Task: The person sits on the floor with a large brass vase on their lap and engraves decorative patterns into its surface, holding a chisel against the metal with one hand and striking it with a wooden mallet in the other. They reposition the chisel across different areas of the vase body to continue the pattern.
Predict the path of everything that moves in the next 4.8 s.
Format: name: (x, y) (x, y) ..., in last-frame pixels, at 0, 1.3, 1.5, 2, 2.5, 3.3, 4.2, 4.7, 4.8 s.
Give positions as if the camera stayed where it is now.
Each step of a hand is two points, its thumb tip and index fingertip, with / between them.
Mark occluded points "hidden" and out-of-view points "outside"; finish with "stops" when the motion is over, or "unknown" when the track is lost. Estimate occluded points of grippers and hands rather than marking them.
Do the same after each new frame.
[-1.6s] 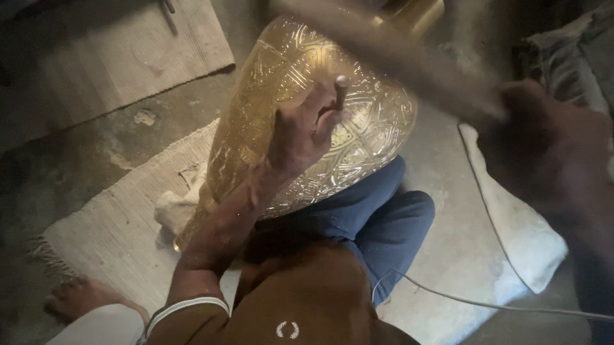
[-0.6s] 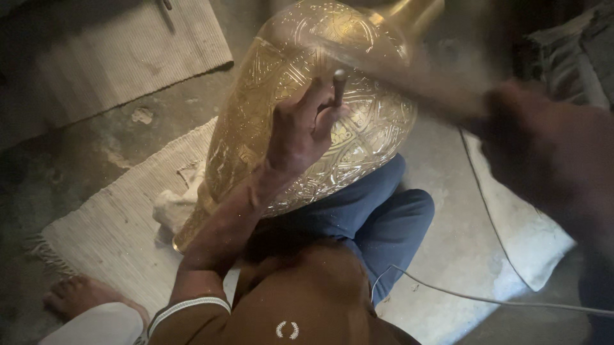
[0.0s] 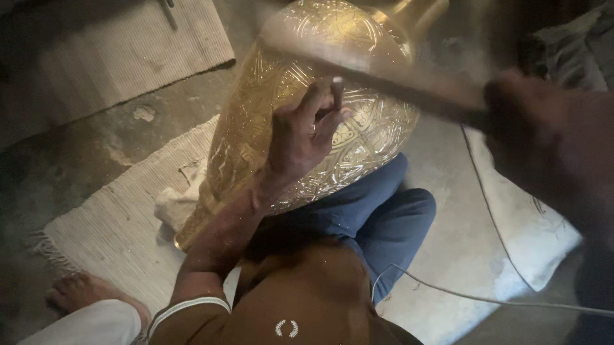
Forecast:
wooden mallet stick: (389, 77) (460, 32) (380, 77) (377, 83) (375, 71) (371, 47) (377, 101) (483, 89) (496, 87)
metal chisel: (337, 94) (334, 89) (335, 97) (331, 99) (330, 94) (327, 89) (303, 116) (363, 108) (370, 112)
left hand: (351, 105)/(340, 84) (345, 103)/(337, 85) (347, 100)/(338, 90) (342, 106)/(333, 86) (342, 99)/(333, 71) (340, 101)/(328, 77) (325, 102)/(314, 84) (365, 115)/(373, 93) (370, 122)/(381, 97)
right hand: (476, 126)/(489, 94) (483, 106)/(479, 104) (487, 117)/(487, 109) (481, 124)/(481, 107) (473, 107)/(483, 97) (469, 121)/(473, 101) (488, 145)/(496, 129) (459, 175)/(491, 166) (462, 176)/(491, 166)

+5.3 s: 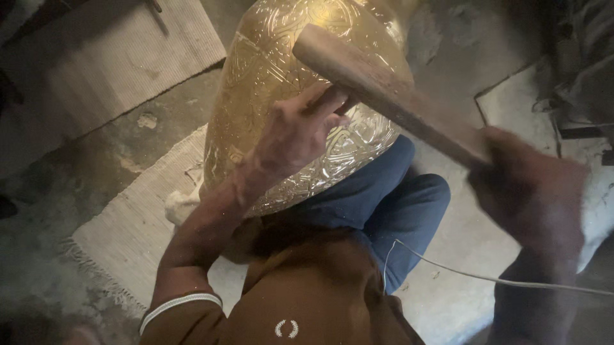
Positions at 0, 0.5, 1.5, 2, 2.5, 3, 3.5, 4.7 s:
wooden mallet stick: (395, 103) (510, 75) (429, 61) (383, 67) (370, 87) (362, 88) (407, 74) (348, 79)
metal chisel: (346, 104) (348, 101) (340, 98) (337, 96) (332, 103) (333, 105) (334, 98) (326, 105)
left hand: (347, 112)/(358, 86) (348, 111)/(356, 81) (346, 109)/(346, 88) (341, 110)/(342, 78) (341, 114)/(338, 78) (342, 110)/(337, 90) (340, 111)/(336, 80) (335, 110)/(331, 84)
right hand: (466, 166)/(480, 137) (470, 156)/(492, 135) (463, 132)/(481, 114) (470, 144)/(483, 121) (465, 149)/(476, 132) (467, 144)/(478, 120) (465, 136)/(480, 116) (463, 132)/(467, 118)

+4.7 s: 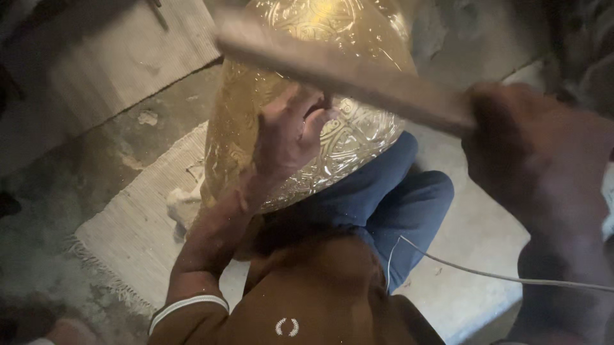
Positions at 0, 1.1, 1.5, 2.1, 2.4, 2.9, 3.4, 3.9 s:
wooden mallet stick: (350, 75) (374, 58) (306, 74) (286, 47) (284, 49) (283, 74) (303, 89) (264, 64)
metal chisel: (327, 102) (278, 102) (281, 97) (278, 92) (278, 92) (275, 100) (282, 106) (277, 102)
left hand: (337, 106)/(333, 79) (299, 105)/(282, 93) (299, 104)/(280, 84) (296, 106)/(279, 83) (294, 101)/(278, 76) (294, 107)/(266, 78) (294, 107)/(272, 90) (295, 109)/(275, 91)
right hand: (468, 129)/(473, 115) (473, 144)/(484, 119) (432, 142)/(438, 111) (417, 109)/(417, 85) (423, 115)/(421, 78) (428, 101)/(430, 81) (423, 98)/(426, 81) (401, 103)/(409, 83)

